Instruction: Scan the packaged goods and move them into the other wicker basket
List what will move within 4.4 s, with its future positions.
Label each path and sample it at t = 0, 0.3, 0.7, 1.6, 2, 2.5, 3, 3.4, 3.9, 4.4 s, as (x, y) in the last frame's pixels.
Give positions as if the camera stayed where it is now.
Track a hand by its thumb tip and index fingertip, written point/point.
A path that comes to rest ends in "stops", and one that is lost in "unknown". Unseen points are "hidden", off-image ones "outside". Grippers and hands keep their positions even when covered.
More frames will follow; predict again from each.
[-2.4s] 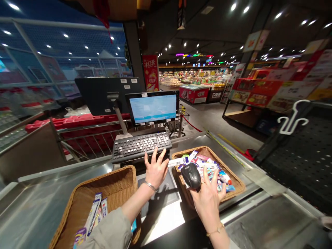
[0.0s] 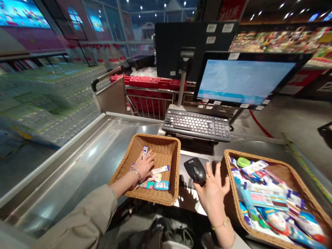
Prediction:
pale yellow and pink packet: (155, 177) (155, 177) (155, 177) (156, 171) (155, 171) (159, 160) (165, 155) (171, 155) (175, 155) (176, 154)
left hand: (153, 174)/(156, 163) (153, 181)/(155, 171) (154, 177)/(155, 171) (153, 176)/(152, 170) (153, 175)/(151, 171) (156, 164)/(156, 159) (161, 161)/(162, 154) (167, 161)/(168, 153) (169, 160)/(172, 151) (170, 159)/(173, 149)
right hand: (198, 179)/(200, 174) (197, 179)/(199, 174) (197, 178)/(199, 173) (205, 182)/(204, 177) (205, 185)/(205, 177) (203, 184)/(202, 179) (202, 184)/(200, 178) (199, 184)/(198, 175) stops

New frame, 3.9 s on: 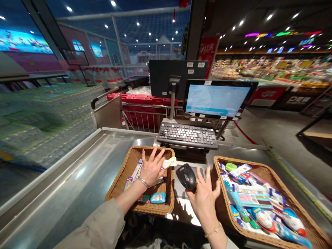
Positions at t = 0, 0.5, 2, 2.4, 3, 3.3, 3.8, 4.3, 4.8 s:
black handheld barcode scanner: (186, 177) (185, 176) (196, 176) (204, 179) (225, 186) (235, 190) (253, 197) (270, 205) (279, 210)
pale yellow and pink packet: (170, 163) (170, 162) (180, 158) (188, 160) (207, 162) (216, 163) (234, 168) (245, 173) (254, 180)
left hand: (164, 168)/(166, 159) (165, 167)/(167, 158) (176, 164)/(177, 154) (184, 165)/(185, 155) (204, 168)/(206, 158) (214, 168)/(216, 159) (231, 173)/(235, 165) (247, 180)/(248, 172) (257, 184)/(260, 171)
right hand: (192, 188)/(190, 179) (191, 187)/(189, 180) (203, 188)/(202, 173) (212, 193)/(212, 176) (232, 199)/(234, 183) (242, 201)/(246, 188) (261, 209)/(265, 199) (278, 222)/(283, 209) (287, 228)/(294, 216)

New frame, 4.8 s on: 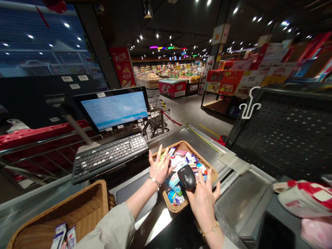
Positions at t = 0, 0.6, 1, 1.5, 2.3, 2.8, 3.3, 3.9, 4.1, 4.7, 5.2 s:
black handheld barcode scanner: (187, 177) (160, 182) (140, 192) (117, 210) (111, 216) (111, 217) (108, 220) (110, 219) (110, 219) (117, 213) (117, 212)
purple, pink and yellow candy packet: outside outside outside outside hidden hidden hidden outside outside (76, 243) (76, 246)
left hand: (174, 166)/(173, 155) (146, 176)/(141, 161) (120, 193)/(114, 177) (88, 227)/(78, 211) outside/(69, 232) outside outside outside outside (79, 242)/(78, 239) outside/(76, 243)
right hand: (192, 187)/(193, 174) (165, 188)/(166, 177) (147, 200)/(144, 186) (124, 217)/(123, 206) (116, 223)/(117, 212) (115, 225)/(119, 217) (113, 227)/(116, 220) (115, 225)/(118, 219) (116, 225)/(118, 218) (122, 218)/(123, 210) (122, 217)/(123, 209)

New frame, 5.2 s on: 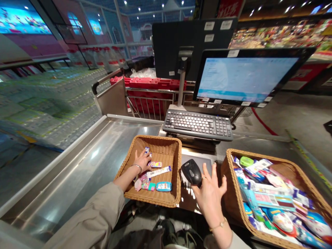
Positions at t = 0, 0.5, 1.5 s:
left hand: (152, 168)/(152, 162) (153, 168)/(152, 164) (158, 164)/(157, 158)

